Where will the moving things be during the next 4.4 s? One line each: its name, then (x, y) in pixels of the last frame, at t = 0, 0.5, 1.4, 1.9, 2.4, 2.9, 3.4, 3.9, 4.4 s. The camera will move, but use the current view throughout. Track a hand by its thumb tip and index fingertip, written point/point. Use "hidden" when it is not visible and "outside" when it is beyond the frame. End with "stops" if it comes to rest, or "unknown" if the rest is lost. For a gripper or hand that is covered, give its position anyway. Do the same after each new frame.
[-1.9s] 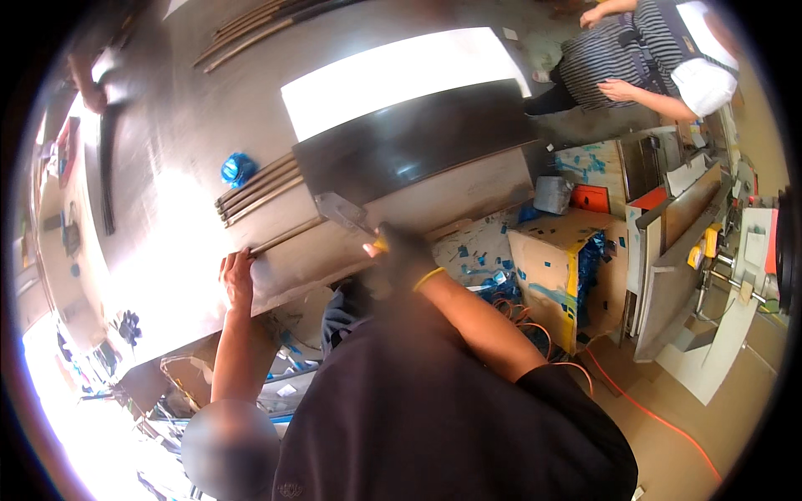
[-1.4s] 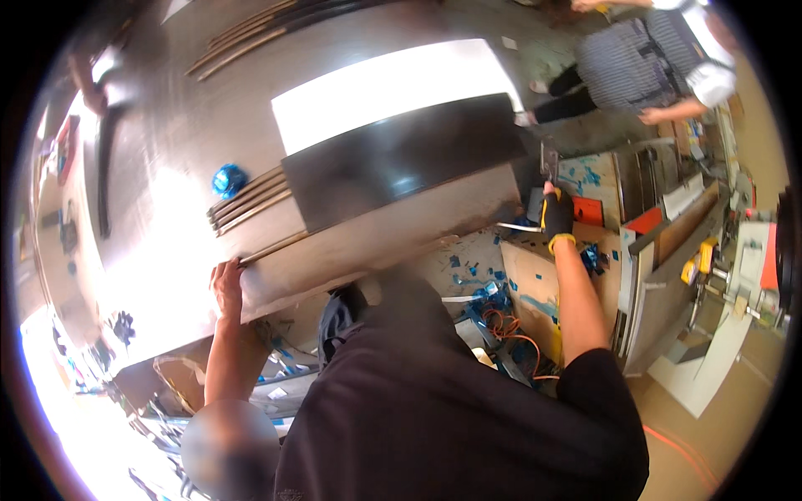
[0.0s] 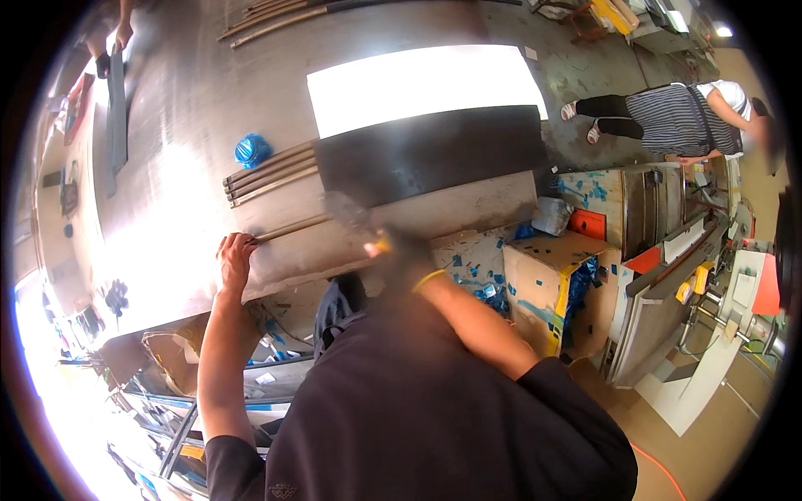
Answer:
yellow-handled metal hand tool: (357, 223) (557, 182) (562, 176) (374, 213) (548, 175) (200, 270) (183, 284) stops
metal rod with black sheet: (420, 160) (415, 164) (413, 162) (413, 157) (399, 160) (399, 172) (404, 165) (418, 158) (481, 145)
left hand: (251, 247)/(248, 240) (252, 249)/(249, 240) (251, 247)/(250, 235) (251, 243)/(251, 229) (250, 246)/(243, 230) (195, 319)/(182, 309) (250, 252)/(246, 237) (245, 252)/(243, 242) (292, 238)/(290, 229)
right hand: (378, 245)/(391, 234) (547, 193)/(545, 205) (553, 186)/(549, 197) (391, 238)/(403, 229) (543, 194)/(539, 203) (214, 292)/(219, 274) (302, 215)/(308, 186) (522, 146)/(537, 136) (351, 261)/(345, 231)

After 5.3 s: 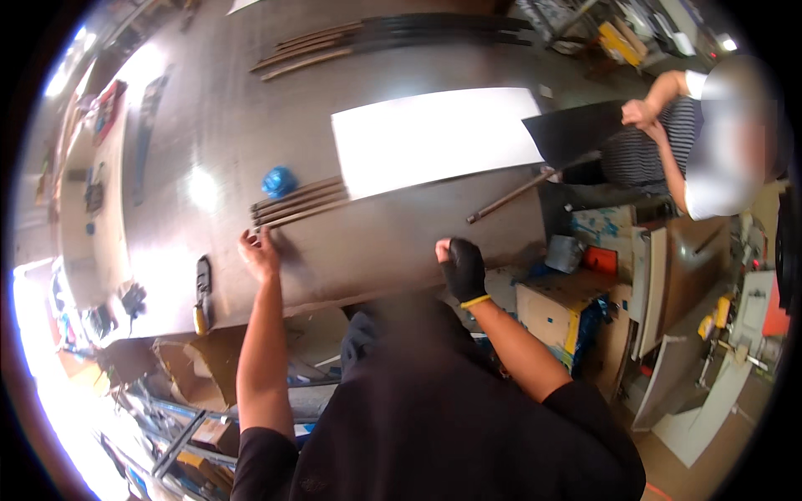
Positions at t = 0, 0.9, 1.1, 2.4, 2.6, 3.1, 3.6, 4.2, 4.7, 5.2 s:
metal rod with black sheet: (420, 169) (419, 173) (453, 190) (445, 213) (434, 207) (429, 209) (426, 202) (442, 199) (423, 201) (423, 201)
white backing paper: (439, 135) (427, 140) (464, 167) (456, 191) (447, 186) (431, 187) (504, 178) (601, 174) (340, 332) (174, 387)
left hand: (268, 226)/(250, 229) (256, 228)/(248, 237) (272, 235)/(264, 242) (299, 265)/(300, 254) (302, 265)/(302, 254) (304, 262)/(306, 251) (300, 264)/(300, 253) (302, 262)/(300, 250) (325, 363)/(319, 343) (180, 410)/(178, 413)
right hand: (443, 246)/(445, 242) (540, 153)/(538, 164) (557, 185)/(558, 192) (551, 189)/(571, 176) (452, 215)/(476, 189) (363, 246)/(369, 234) (548, 184)/(540, 188) (604, 202)/(608, 200) (349, 357)/(343, 349) (207, 325)/(205, 306)

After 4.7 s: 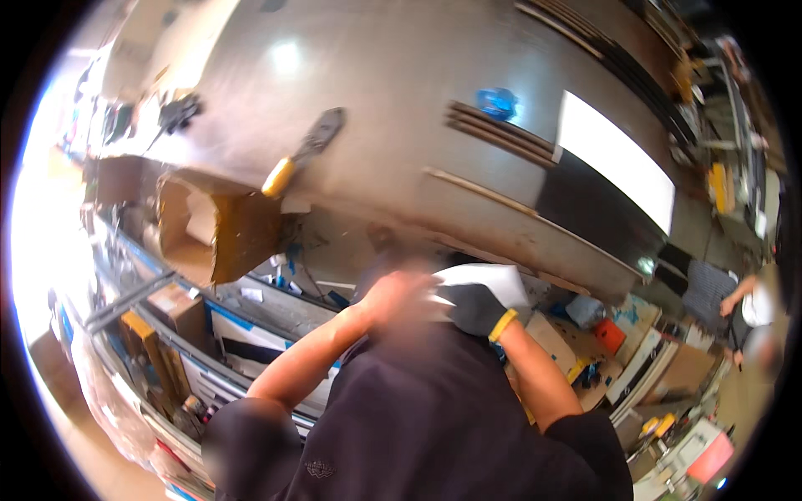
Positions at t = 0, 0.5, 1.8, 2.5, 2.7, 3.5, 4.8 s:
yellow-handled metal hand tool: (302, 153) (306, 150) (603, 272) (614, 276) (638, 294) (614, 276) (632, 289)
white backing paper: (482, 283) (185, 242) hidden hidden hidden hidden hidden
left hand: (425, 303)/(427, 279) (160, 270)/(154, 272) (421, 175)/(428, 164) (408, 171)/(414, 163) (409, 170)/(415, 162) (417, 175)/(420, 166) (416, 179)/(420, 168)
right hand: (447, 307)/(441, 295) (281, 189)/(289, 166) (587, 283)/(584, 292) (602, 287)/(600, 293) (633, 296)/(624, 306) (600, 285)/(595, 293) (618, 296)/(609, 304)

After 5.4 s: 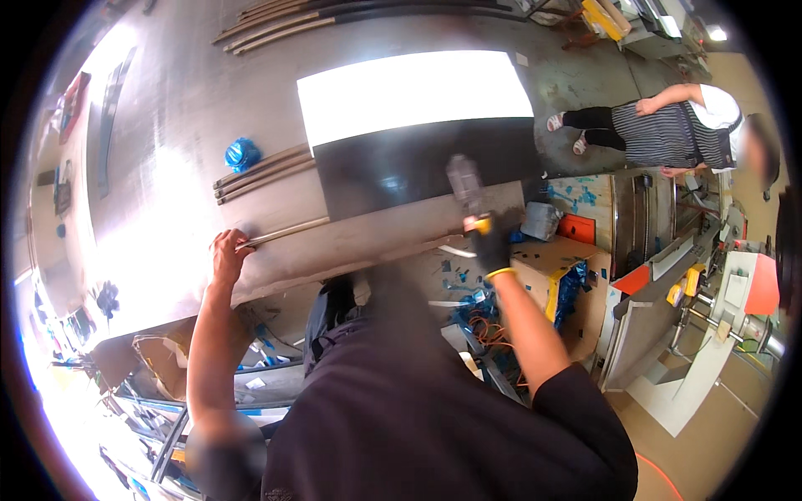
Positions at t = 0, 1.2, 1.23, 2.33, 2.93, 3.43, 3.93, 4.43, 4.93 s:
yellow-handled metal hand tool: (470, 197) (557, 181) (560, 181) (174, 287) stops
metal rod with black sheet: (416, 173) (420, 188) (410, 189) (386, 180) (418, 167) (420, 162) (486, 150) (665, 69) (665, 69)
left hand: (250, 250)/(243, 240) (249, 244)/(246, 230) (250, 244)/(246, 231) (240, 262)/(232, 247) (246, 249)/(244, 238) (268, 242)/(265, 232) (324, 231)/(321, 220) (233, 198)/(217, 204) (238, 195)/(225, 205)
right hand: (469, 220)/(481, 219) (541, 192)/(538, 207) (550, 189)/(546, 205) (281, 224)/(285, 197) (531, 153)/(544, 146) (305, 245)/(306, 220) (371, 262)/(365, 243) (442, 211)/(439, 207) (465, 186)/(467, 187)

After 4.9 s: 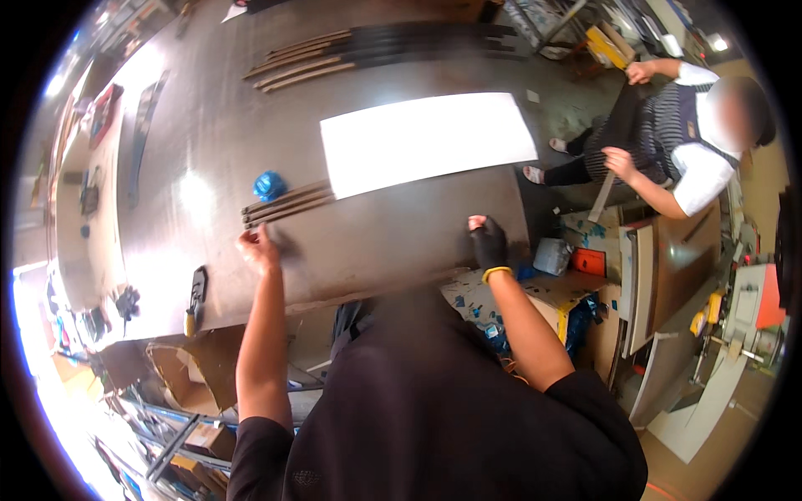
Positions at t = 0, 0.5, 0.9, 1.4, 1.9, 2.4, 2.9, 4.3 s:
metal rod with white-backed sheet: (424, 145) (421, 149) (422, 153) (419, 161) (421, 156) (425, 180) (425, 175) (427, 182)
left hand: (262, 224)/(249, 232) (337, 210)/(327, 206) (334, 209)/(322, 207) (310, 213)/(290, 217) (261, 222)/(240, 240) (266, 243)/(243, 255) (323, 223)/(316, 222) (335, 217)/(328, 219)
right hand: (471, 220)/(473, 221) (549, 160)/(552, 162) (533, 155)/(535, 156) (522, 163)/(517, 167) (531, 164)/(527, 169) (534, 180)/(527, 186) (533, 179)/(527, 184) (546, 130)/(535, 138)

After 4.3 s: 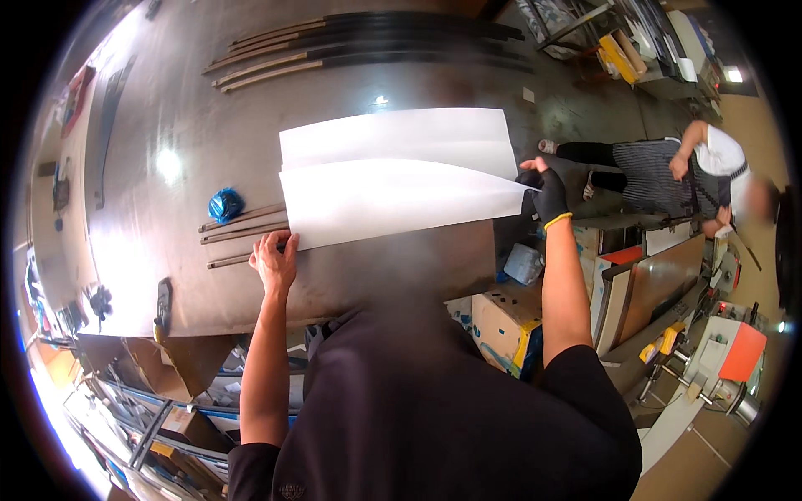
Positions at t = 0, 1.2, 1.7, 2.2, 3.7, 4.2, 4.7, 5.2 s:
metal rod with white-backed sheet: (395, 203) (399, 197) (395, 196) (388, 215) (384, 236) (389, 231) (385, 228) (379, 231)
left hand: (295, 237)/(288, 236) (300, 236)/(292, 230) (285, 230)/(279, 226) (291, 233)/(285, 228) (249, 286)/(248, 275) (249, 286)/(248, 277) (253, 283)/(251, 275) (257, 281)/(255, 272)
right hand: (537, 160)/(523, 166) (527, 146)/(528, 146) (526, 137)/(520, 138) (530, 171)/(524, 187) (451, 248)/(476, 234) (407, 234)/(431, 212) (470, 225)/(493, 208) (283, 282)/(287, 267)

